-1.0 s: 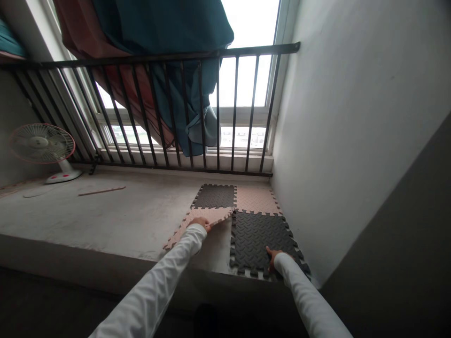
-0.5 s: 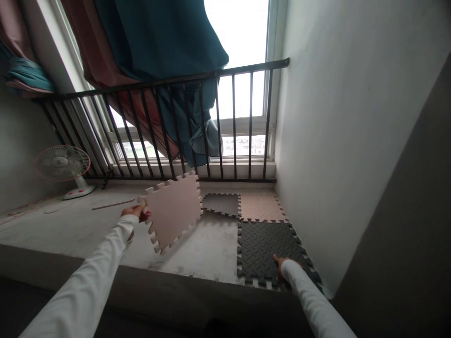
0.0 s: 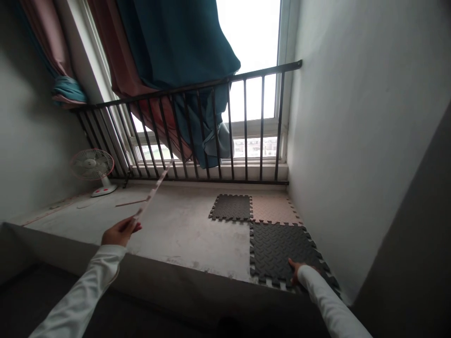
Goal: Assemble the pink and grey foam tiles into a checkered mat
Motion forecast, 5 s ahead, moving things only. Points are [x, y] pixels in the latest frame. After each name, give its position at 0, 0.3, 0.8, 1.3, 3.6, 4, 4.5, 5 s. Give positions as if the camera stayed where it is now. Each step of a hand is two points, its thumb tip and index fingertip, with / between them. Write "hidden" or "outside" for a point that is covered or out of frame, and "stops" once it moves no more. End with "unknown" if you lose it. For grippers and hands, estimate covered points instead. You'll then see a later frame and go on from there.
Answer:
pink foam tile: [155, 191] [181, 218] [234, 202] [232, 206] [183, 252] [184, 249] [183, 253] hidden
pink foam tile: [273, 208] [273, 208] [273, 208] [273, 208] [243, 260] [250, 243] [231, 201] [176, 254]
dark grey foam tile: [231, 207] [231, 207] [231, 207] [233, 208] [179, 258] [180, 255] hidden hidden
left hand: [137, 221]/[134, 219] [167, 218]/[166, 219] [240, 212]/[239, 210] [241, 217]/[240, 217] [187, 280]/[188, 278] [178, 277]/[179, 275] [185, 286]/[187, 280] [178, 298]/[177, 283]

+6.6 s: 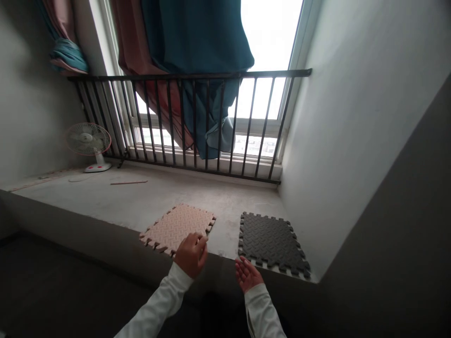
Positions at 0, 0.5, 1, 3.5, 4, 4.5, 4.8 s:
dark grey foam tile: [271, 241] [271, 241] [271, 241] [268, 240] [214, 212] [162, 223] [162, 222]

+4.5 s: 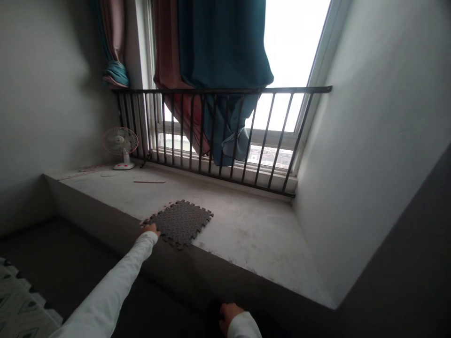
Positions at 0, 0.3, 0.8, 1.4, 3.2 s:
left hand: [159, 233]/[159, 231] [186, 247]/[185, 242] [179, 238]/[180, 236] [182, 239]/[182, 237] [179, 245]/[180, 237]

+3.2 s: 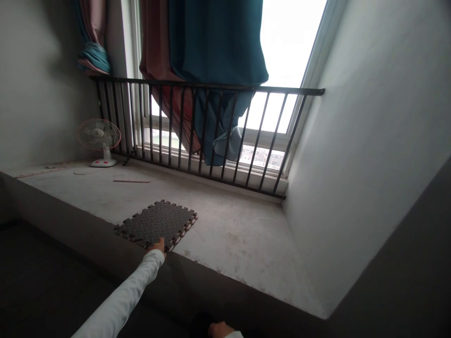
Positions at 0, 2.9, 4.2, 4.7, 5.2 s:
pink foam tile: [155, 223] [155, 223] [203, 236] [217, 242] [211, 239]
dark grey foam tile: [158, 223] [276, 265] stops
left hand: [161, 254]/[163, 244] [223, 264]/[229, 255] [230, 256]/[232, 258] [246, 263]/[248, 265] [237, 266]/[241, 265]

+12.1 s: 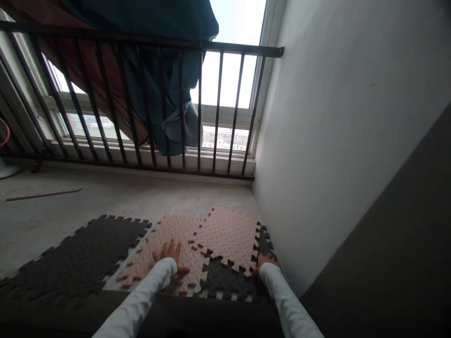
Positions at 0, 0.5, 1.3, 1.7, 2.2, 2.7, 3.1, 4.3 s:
pink foam tile: [228, 237] [227, 236] [233, 216] [236, 208] [236, 208] [236, 207] [237, 206] hidden
left hand: [191, 268]/[181, 243] [188, 269]/[178, 248] [187, 272]/[179, 249] stops
right hand: [254, 279]/[261, 254] [214, 267]/[219, 248] unknown

